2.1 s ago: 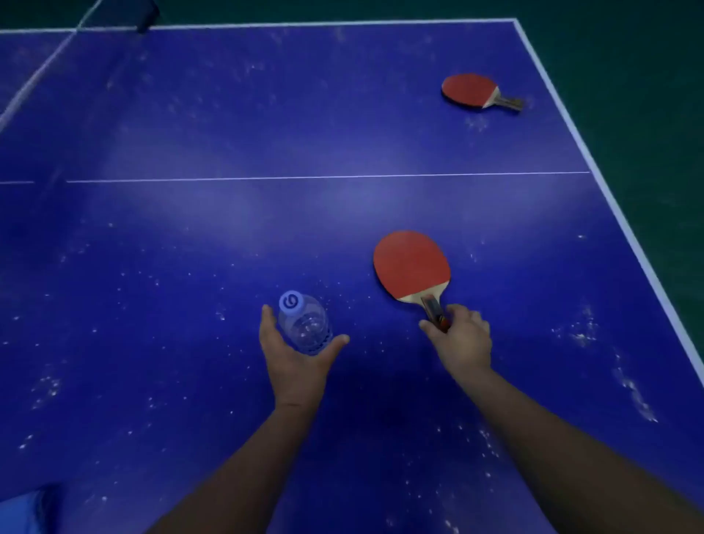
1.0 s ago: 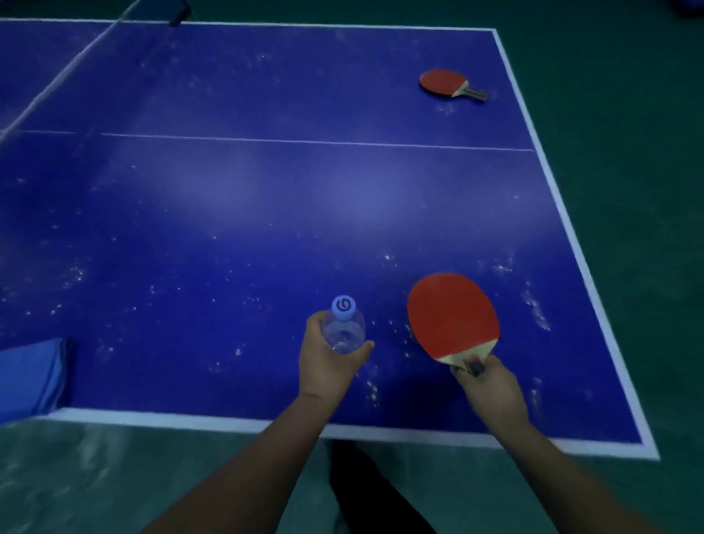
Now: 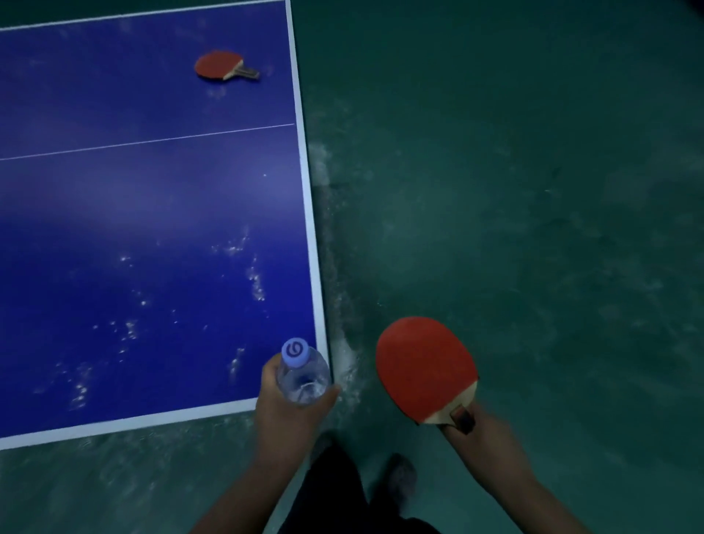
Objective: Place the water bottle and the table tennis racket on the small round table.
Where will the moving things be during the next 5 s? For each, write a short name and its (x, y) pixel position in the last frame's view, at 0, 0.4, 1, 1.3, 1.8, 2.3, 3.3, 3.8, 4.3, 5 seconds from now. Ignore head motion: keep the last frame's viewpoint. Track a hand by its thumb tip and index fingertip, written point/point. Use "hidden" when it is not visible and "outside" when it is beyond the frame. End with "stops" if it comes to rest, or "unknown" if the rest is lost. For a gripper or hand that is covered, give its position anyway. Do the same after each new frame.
clear water bottle with blue cap: (303, 373) (335, 258) (309, 126) (283, 90) (227, 82) (216, 88) (364, 39) (528, 31) (630, 25) outside
red table tennis racket: (430, 374) (434, 251) (373, 114) (321, 76) (230, 53) (221, 69) (410, 39) (595, 49) outside outside
red table tennis racket: (223, 66) (223, 66) (223, 66) (223, 66) (223, 66) (275, 56) (383, 34) (568, 30) (693, 24) outside
left hand: (339, 390)/(299, 357) (368, 256)/(331, 240) (334, 117)/(303, 103) (302, 77)/(275, 64) (239, 61)/(212, 61) (227, 63)/(200, 67) (381, 23)/(365, 8) (556, 10)/(543, 5) (657, 10)/outside outside
right hand: (441, 422)/(462, 428) (453, 290)/(469, 286) (393, 133)/(405, 126) (344, 87)/(352, 81) (247, 63)/(255, 63) (237, 79)/(246, 76) (414, 55)/(422, 48) (578, 65)/(591, 63) (689, 55)/(703, 54) outside

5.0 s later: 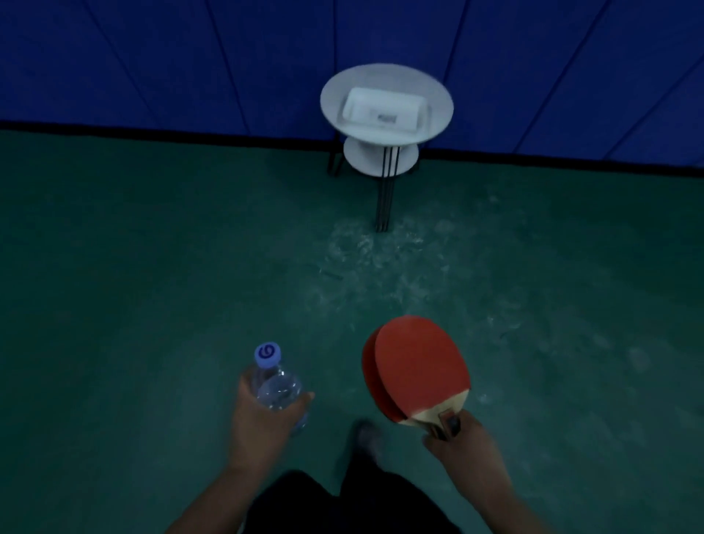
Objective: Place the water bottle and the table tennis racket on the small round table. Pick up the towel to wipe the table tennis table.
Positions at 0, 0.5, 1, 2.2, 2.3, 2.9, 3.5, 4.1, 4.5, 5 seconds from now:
clear water bottle with blue cap: (277, 385) (301, 227) (335, 118) (360, 85) (361, 83) (362, 86) (362, 86) hidden hidden hidden
red table tennis racket: (425, 373) (408, 209) (421, 114) (393, 84) (392, 84) (384, 89) (384, 89) hidden hidden hidden
red table tennis racket: (373, 378) (371, 198) (389, 101) (378, 77) (377, 78) (378, 65) hidden hidden hidden hidden
left hand: (308, 399)/(277, 374) (326, 208)/(301, 195) (352, 93)/(339, 79) (376, 66)/(361, 61) (377, 65)/(363, 59) (365, 73)/(348, 74) (369, 139)/(351, 148) (654, 270)/(675, 287) outside outside
right hand: (426, 440)/(444, 436) (407, 238)/(420, 234) (418, 133)/(429, 127) (398, 91)/(404, 89) (397, 90)/(404, 89) (390, 80)/(395, 78) (375, 121)/(357, 124) (573, 239)/(576, 248) (703, 388)/outside outside

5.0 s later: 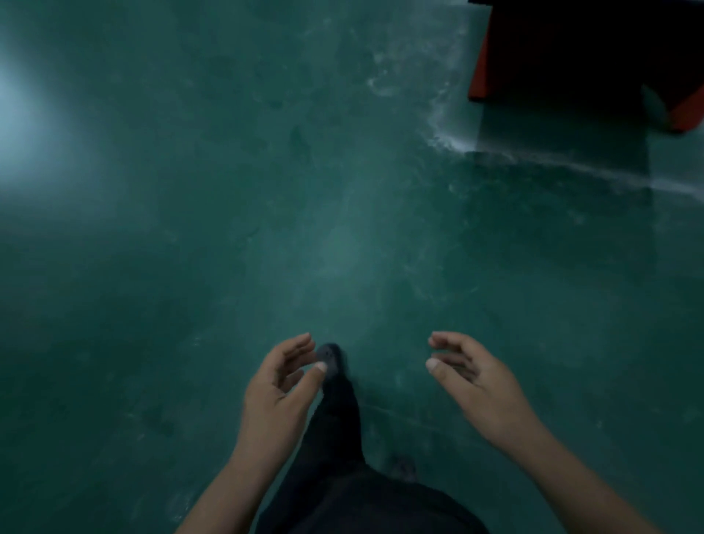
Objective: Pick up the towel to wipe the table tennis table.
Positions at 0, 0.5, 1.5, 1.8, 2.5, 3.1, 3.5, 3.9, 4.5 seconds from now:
left hand: (321, 369)/(313, 343) (302, 107)/(300, 89) outside outside outside outside outside outside outside
right hand: (428, 368)/(429, 343) (359, 122)/(362, 101) outside outside outside outside outside outside outside

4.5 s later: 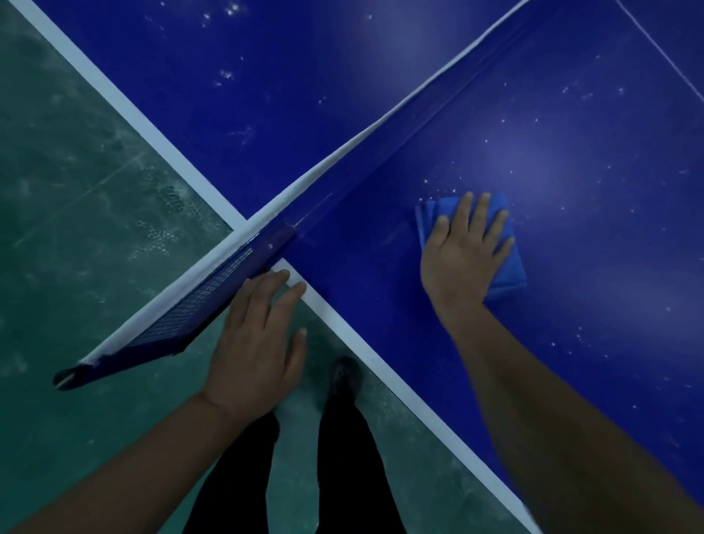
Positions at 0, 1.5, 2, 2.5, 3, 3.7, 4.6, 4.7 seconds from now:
folded blue towel: (471, 247) (383, 240) (429, 240) (478, 232) (436, 204) (558, 165) (637, 268) (609, 284)
left hand: (296, 324)/(295, 285) (267, 345)/(258, 300) (351, 292)/(348, 256) (375, 297)/(364, 248) (370, 297)/(362, 253) (369, 300)/(360, 256) (399, 290)/(408, 255) (398, 288)/(406, 256)
right hand: (449, 220)/(474, 200) (344, 215)/(376, 186) (390, 234)/(405, 197) (438, 226)/(451, 194) (391, 222)/(385, 189) (531, 137)/(550, 115) (614, 240)/(628, 221) (574, 265)/(588, 240)

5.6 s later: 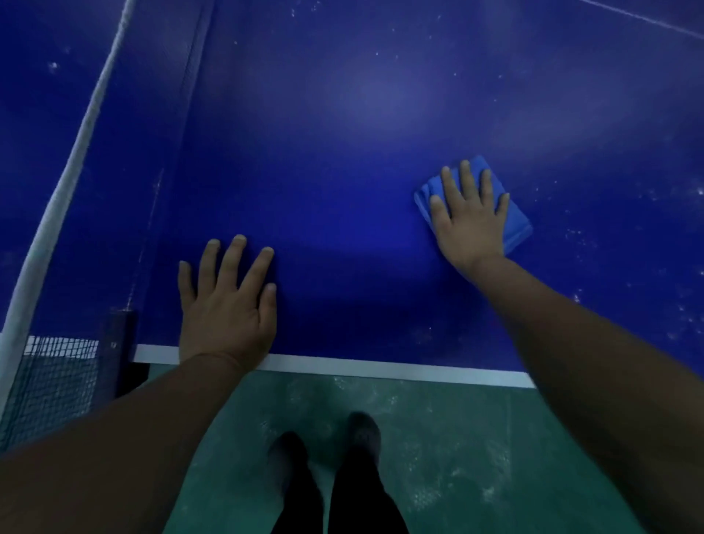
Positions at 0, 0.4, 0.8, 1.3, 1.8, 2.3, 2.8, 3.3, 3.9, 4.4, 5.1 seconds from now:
folded blue towel: (473, 211) (520, 297) (506, 322) (499, 270) (460, 227) (351, 145) (279, 112) (238, 81) (351, 10) (415, 16) (349, 13)
left hand: (267, 285)/(261, 249) (267, 282)/(260, 247) (268, 281)/(261, 247) (269, 281)/(262, 246) (268, 281)/(260, 245) (265, 278)/(257, 247) (251, 162)/(217, 127) (250, 163)/(229, 137) (250, 172)/(238, 142) (251, 169)/(238, 143) (261, 80)/(241, 57)
right hand: (437, 196)/(449, 169) (484, 274)/(499, 248) (466, 303)/(479, 273) (467, 253)/(482, 224) (425, 209)/(449, 181) (310, 148)/(312, 114) (255, 140)/(228, 115) (218, 106)/(193, 87) (319, 13)/outside (382, 3)/outside (320, 24)/(310, 3)

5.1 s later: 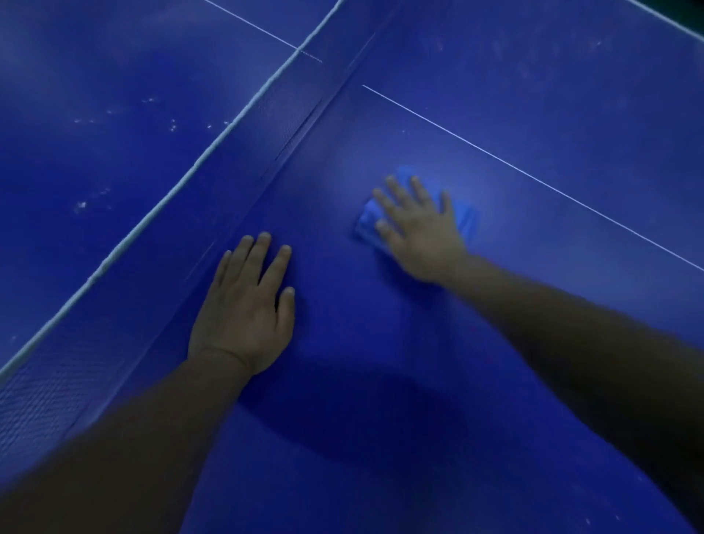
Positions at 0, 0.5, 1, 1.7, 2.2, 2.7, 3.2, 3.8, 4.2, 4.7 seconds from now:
folded blue towel: (416, 220) (351, 138) (353, 143) (348, 138) (370, 161) (407, 186) (463, 212) (561, 221) (565, 236) (556, 268)
left hand: (285, 283)/(279, 244) (288, 286)/(286, 250) (289, 291)/(288, 258) (289, 293)/(288, 260) (290, 292)/(288, 256) (292, 292)/(286, 258) (294, 289)/(286, 254) stops
right hand: (380, 224)/(379, 196) (316, 138)/(316, 110) (314, 142)/(321, 115) (311, 141)/(314, 118) (333, 159)/(347, 135) (378, 188)/(381, 163) (436, 209)/(441, 185) (534, 204)/(548, 184) (536, 226)/(545, 202) (526, 260)/(535, 231)

